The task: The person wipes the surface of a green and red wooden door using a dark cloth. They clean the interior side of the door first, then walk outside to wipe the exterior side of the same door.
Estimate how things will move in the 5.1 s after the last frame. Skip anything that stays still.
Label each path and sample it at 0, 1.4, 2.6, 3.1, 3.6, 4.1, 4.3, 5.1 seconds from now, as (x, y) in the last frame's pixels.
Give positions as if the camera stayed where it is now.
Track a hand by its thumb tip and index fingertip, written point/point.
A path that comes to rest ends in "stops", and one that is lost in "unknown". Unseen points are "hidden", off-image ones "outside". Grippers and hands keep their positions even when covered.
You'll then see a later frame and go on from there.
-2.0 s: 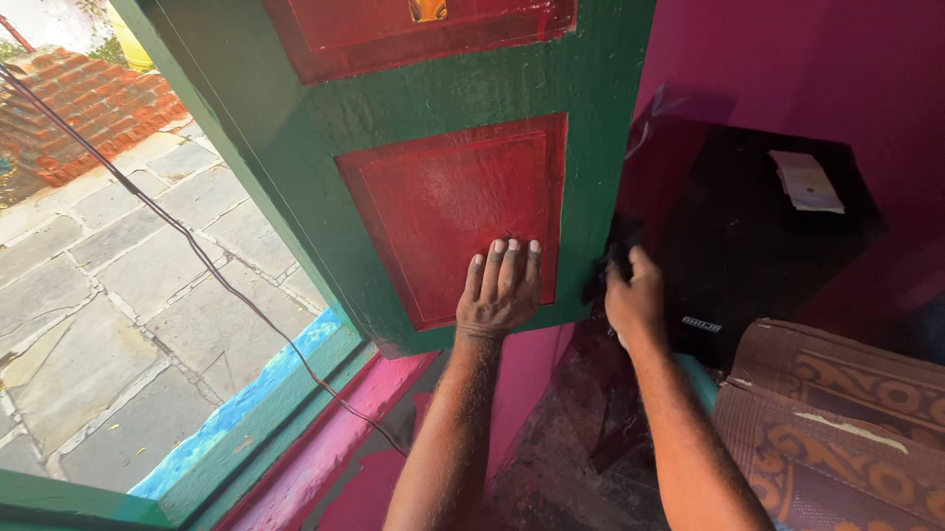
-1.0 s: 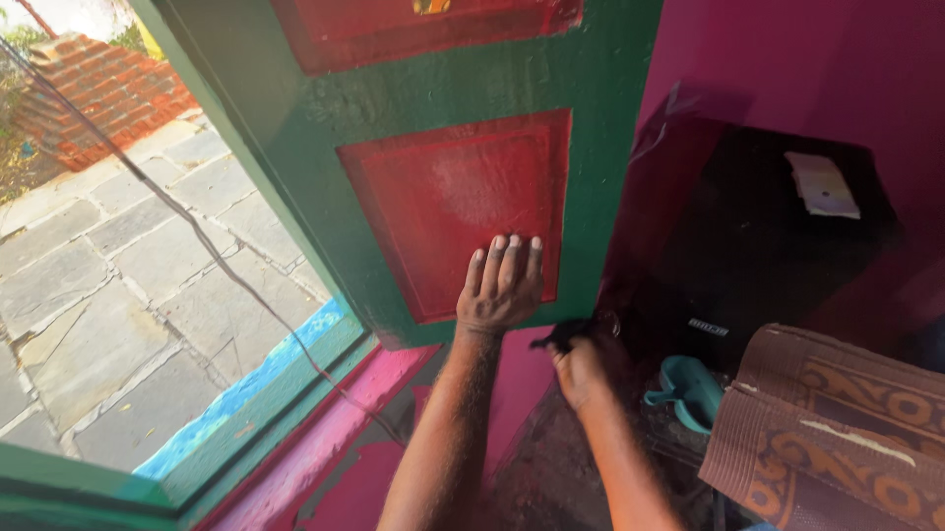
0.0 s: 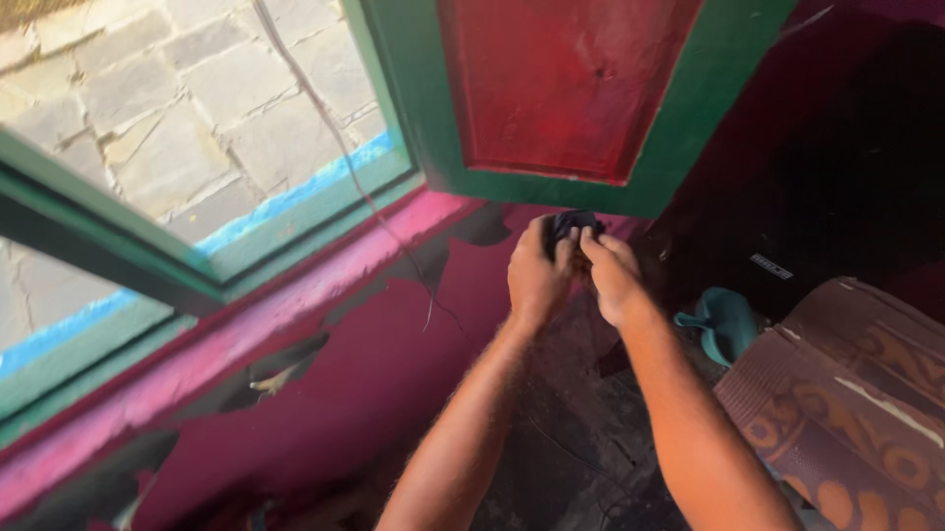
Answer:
dark cloth: (571, 230) (519, 224) (484, 195) (507, 186) (502, 183) (560, 181) (560, 181) (526, 95)
left hand: (567, 235)/(553, 222) (524, 216)/(511, 217) (493, 198)/(483, 179) (514, 194)/(500, 166) (518, 191)/(496, 172) (572, 190)/(559, 170) (564, 193)/(554, 171) (542, 104)/(519, 83)
right hand: (584, 230)/(569, 238) (571, 144)/(557, 111) (578, 140)/(571, 107) (580, 141)/(574, 108) (582, 146)/(574, 118) (581, 151)/(568, 118) (579, 147)/(565, 118) (585, 158)/(572, 131)

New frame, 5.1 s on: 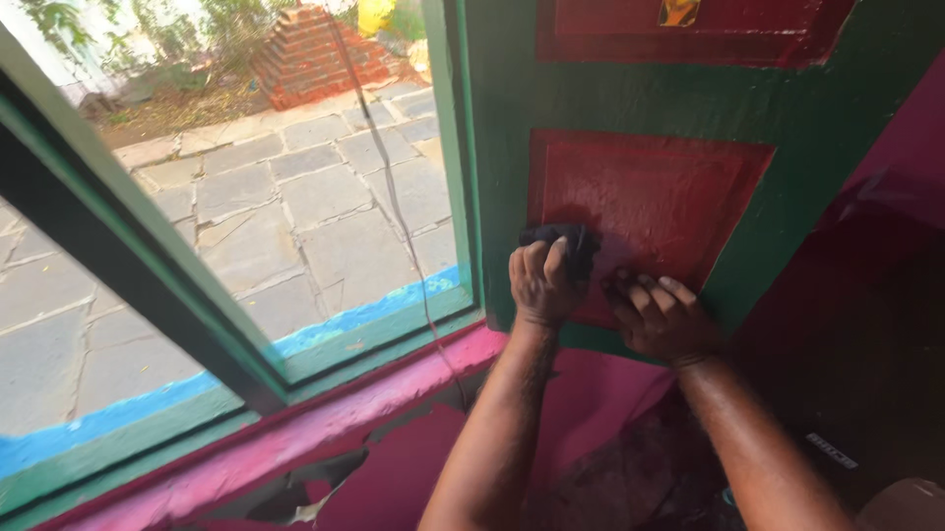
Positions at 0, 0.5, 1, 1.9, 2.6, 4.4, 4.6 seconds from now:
dark cloth: (567, 246) (564, 249) (554, 223) (542, 213) (533, 303) hidden hidden
left hand: (582, 254)/(562, 238) (585, 255)/(563, 242) (568, 244)/(567, 222) (539, 227)/(545, 203) (527, 322)/(531, 295) unknown
right hand: (621, 307)/(609, 280) (581, 172)/(578, 126) (585, 160)/(581, 116) (604, 162)/(591, 117) (614, 154)/(604, 108) unknown

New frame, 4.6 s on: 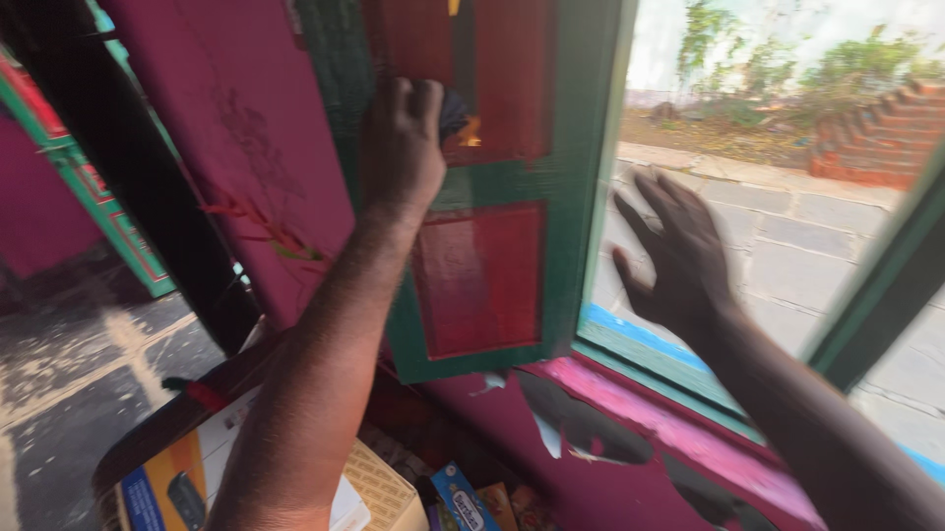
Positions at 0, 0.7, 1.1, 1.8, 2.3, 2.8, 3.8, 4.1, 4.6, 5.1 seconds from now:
dark cloth: (443, 112) (455, 60) (459, 155) (453, 113) (434, 105) (428, 154) (469, 121) (475, 50) outside (509, 44)
left hand: (425, 117)/(428, 93) (442, 78)/(454, 47) (434, 177)/(454, 136) (431, 144)/(438, 94) (410, 111)/(426, 82) (434, 192)/(403, 139) (456, 143)/(466, 102) (458, 89)/(466, 38) outside (504, 91)/(528, 36)
right hand: (614, 250)/(616, 196) (485, 140)/(492, 76) (487, 139)/(497, 75) (483, 134)/(490, 69) (481, 137)/(491, 73) (485, 132)/(497, 76) (495, 133)/(503, 77) (497, 134)/(506, 81) (502, 133)/(520, 78) (519, 126)/(528, 95)

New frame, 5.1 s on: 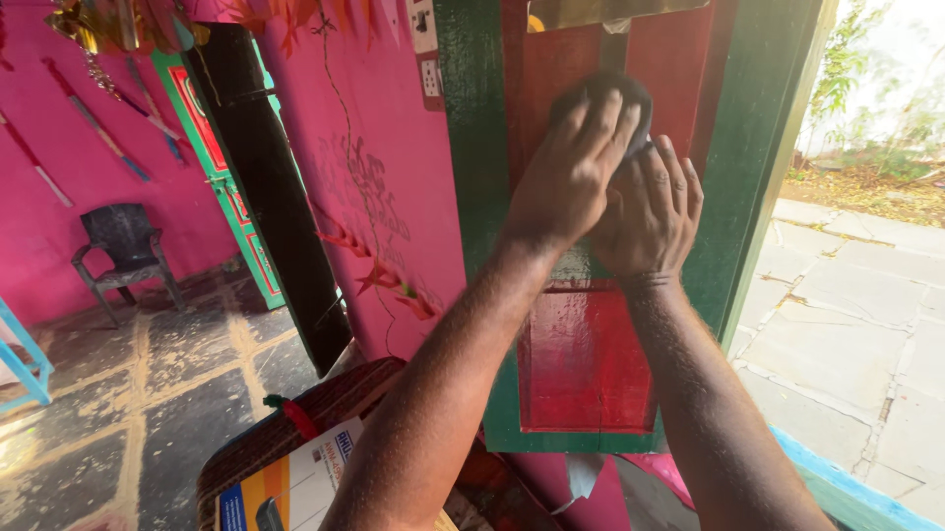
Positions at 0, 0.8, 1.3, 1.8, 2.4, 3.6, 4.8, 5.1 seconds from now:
dark cloth: (608, 106) (561, 235) (490, 294) (454, 287) (468, 336) (143, 482) outside outside
left hand: (599, 151)/(630, 100) (556, 271)/(576, 234) (490, 323)/(490, 294) (465, 303)/(450, 284) (471, 343)/(471, 332) (149, 521)/(136, 460) outside outside
right hand: (613, 185)/(624, 154) (628, 184)/(635, 166) (629, 183)/(631, 166) (627, 180)/(630, 163) (608, 184)/(637, 136) outside/(176, 505) (51, 478)/(21, 442) (30, 448)/(1, 410)

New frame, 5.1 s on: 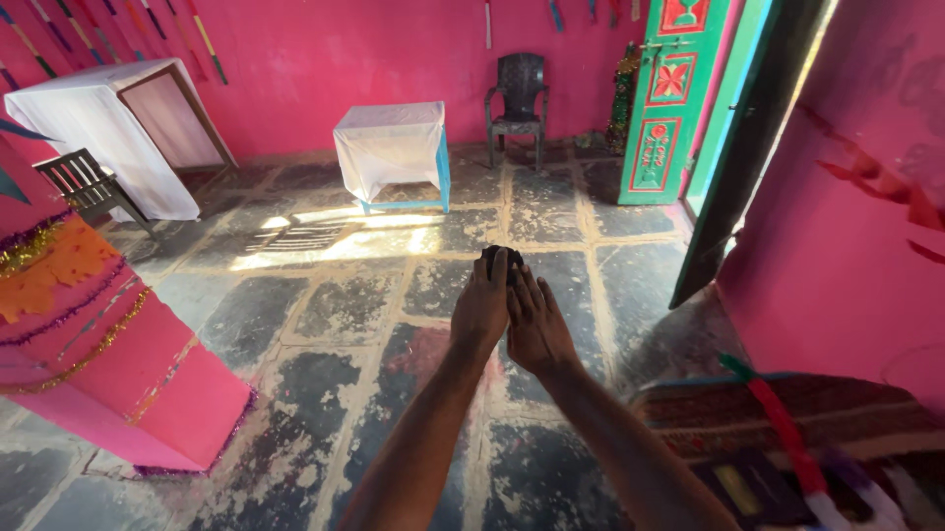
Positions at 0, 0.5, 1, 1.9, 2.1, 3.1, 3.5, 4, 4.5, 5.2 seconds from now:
dark cloth: (502, 263) (520, 217) (526, 191) (536, 179) (541, 176) (587, 137) (625, 143) (720, 177) (821, 234) (898, 272)
left hand: (501, 285)/(499, 252) (513, 237)/(521, 207) (517, 213)/(525, 186) (529, 189)/(538, 172) (533, 187)/(543, 167) (580, 145)/(589, 131) (617, 151)/(629, 137) (711, 183)/(725, 171) (804, 241)/(823, 229) (884, 277)/(907, 265)
right hand: (513, 318)/(510, 278) (528, 271)/(526, 227) (534, 239)/(531, 198) (515, 217)/(533, 177) (522, 214)/(538, 175) (570, 166)/(587, 141) (604, 169)/(623, 143) (693, 210)/(717, 185) (778, 264)/(818, 242) (853, 302)/(900, 280)

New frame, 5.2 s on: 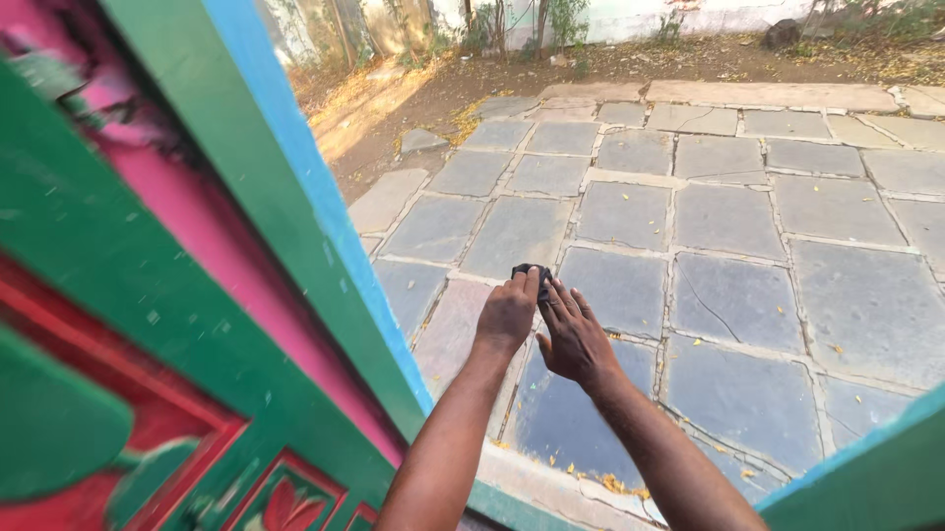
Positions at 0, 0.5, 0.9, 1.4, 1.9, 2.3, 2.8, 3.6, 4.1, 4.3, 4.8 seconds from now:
dark cloth: (533, 279) (541, 259) (526, 252) (494, 246) (464, 243) (445, 239) (421, 225) (524, 250) (615, 278) (651, 281) (738, 302)
left hand: (530, 291)/(531, 268) (532, 277)/(537, 253) (517, 266)/(524, 243) (486, 258)/(496, 239) (458, 254)/(468, 237) (438, 248)/(449, 233) (413, 230)/(425, 218) (514, 253)/(530, 245) (601, 278)/(619, 276) (637, 281)/(655, 281) (723, 302)/(746, 303)
right hand: (539, 336)/(545, 287) (542, 312)/(548, 269) (519, 301)/(528, 260) (472, 293)/(490, 256) (441, 282)/(456, 252) (416, 271)/(433, 245) (390, 248)/(404, 225) (494, 272)/(512, 254) (569, 292)/(598, 281) (602, 294)/(633, 283) (682, 310)/(720, 305)

